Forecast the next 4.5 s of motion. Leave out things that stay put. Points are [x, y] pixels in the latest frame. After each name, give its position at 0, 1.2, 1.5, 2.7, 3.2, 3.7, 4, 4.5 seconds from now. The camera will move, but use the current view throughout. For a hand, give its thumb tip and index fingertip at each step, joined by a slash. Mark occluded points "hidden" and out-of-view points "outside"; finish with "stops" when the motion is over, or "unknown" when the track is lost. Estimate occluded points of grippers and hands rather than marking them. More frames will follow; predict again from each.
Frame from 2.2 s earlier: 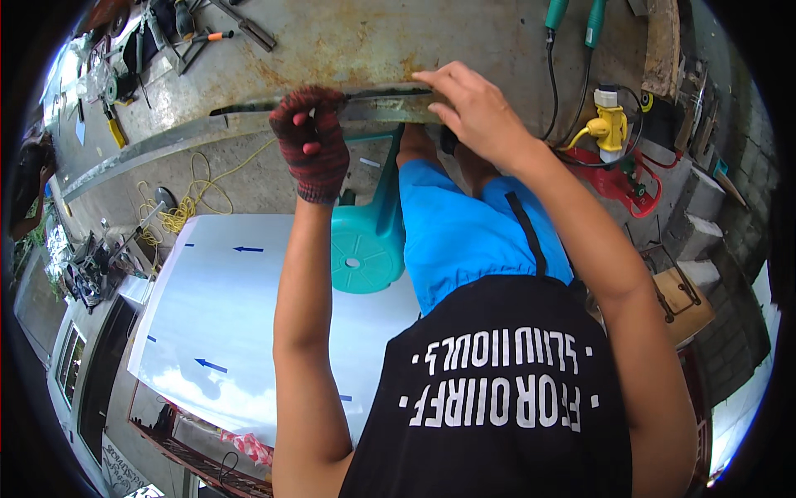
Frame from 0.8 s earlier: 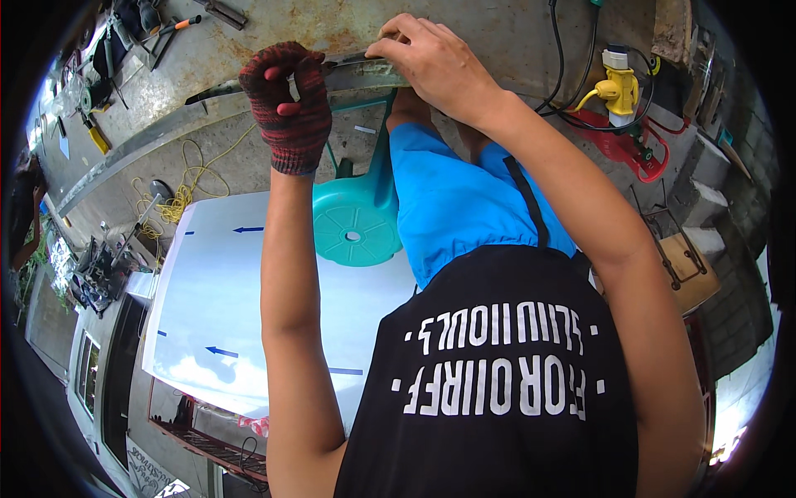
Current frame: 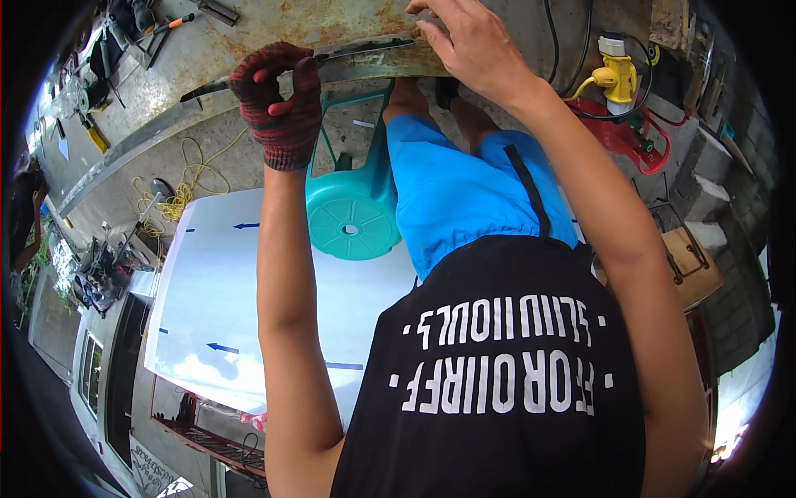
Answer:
long dark metal strip: [320, 57] [313, 57] [313, 57] [317, 59] [319, 56] [320, 57] [319, 53] [286, 63]
left hand: [311, 57]/[285, 56] [292, 61]/[269, 58] [290, 62]/[264, 60] [299, 52]/[272, 45] [285, 58]/[280, 52] [284, 64]/[296, 69] [290, 60]/[298, 69] [297, 61]/[293, 64]
right hand: [426, 22]/[419, 5] [379, 51]/[356, 44] [379, 50]/[356, 44] [384, 46]/[368, 42] [403, 33]/[394, 17] [491, 22]/[483, 5] [507, 22]/[497, 4] [423, 1]/outside

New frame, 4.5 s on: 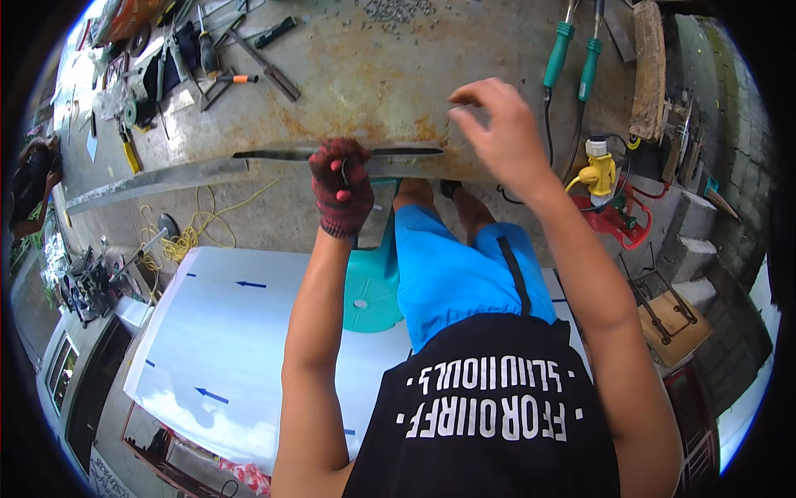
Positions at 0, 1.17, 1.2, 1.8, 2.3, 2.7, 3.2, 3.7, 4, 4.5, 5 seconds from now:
long dark metal strip: [338, 153] [335, 154] [335, 153] [326, 155] [322, 155] [322, 156] [323, 158] [316, 154] [314, 154] [311, 161] [337, 156]
small gray solder piece: hidden hidden hidden hidden [405, 17] [403, 21] [404, 34] [398, 152] [387, 154] hidden hidden
left hand: [347, 154]/[343, 155] [350, 153]/[349, 158] [352, 153]/[350, 158] [361, 157]/[355, 159] [364, 162]/[362, 158] unknown
right hand: [453, 118]/[455, 102] [436, 57]/[439, 44] [442, 46]/[444, 36] [409, 18]/[401, 13] [412, 17]/[405, 14] [406, 23]/[404, 15] [405, 38]/[410, 34] [407, 156]/[406, 149] [395, 158]/[394, 150] [429, 125]/[428, 115] [531, 35]/[531, 32]

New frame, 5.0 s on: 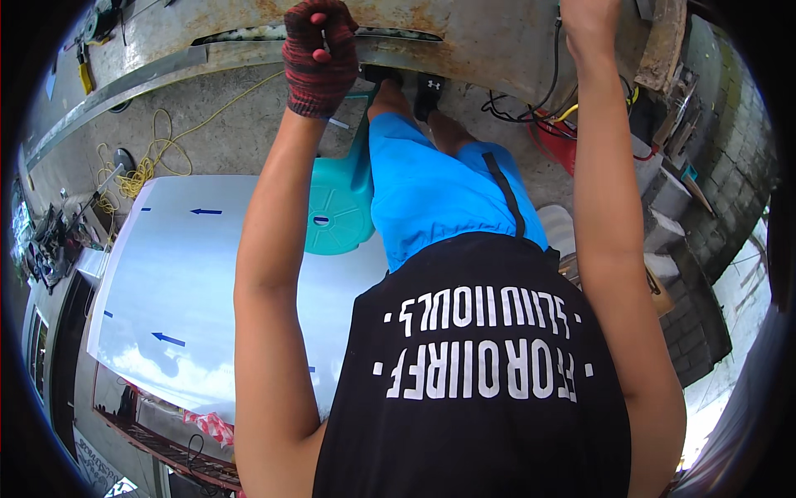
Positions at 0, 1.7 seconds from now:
left hand: [338, 15]/[330, 12] [338, 19]/[339, 28]

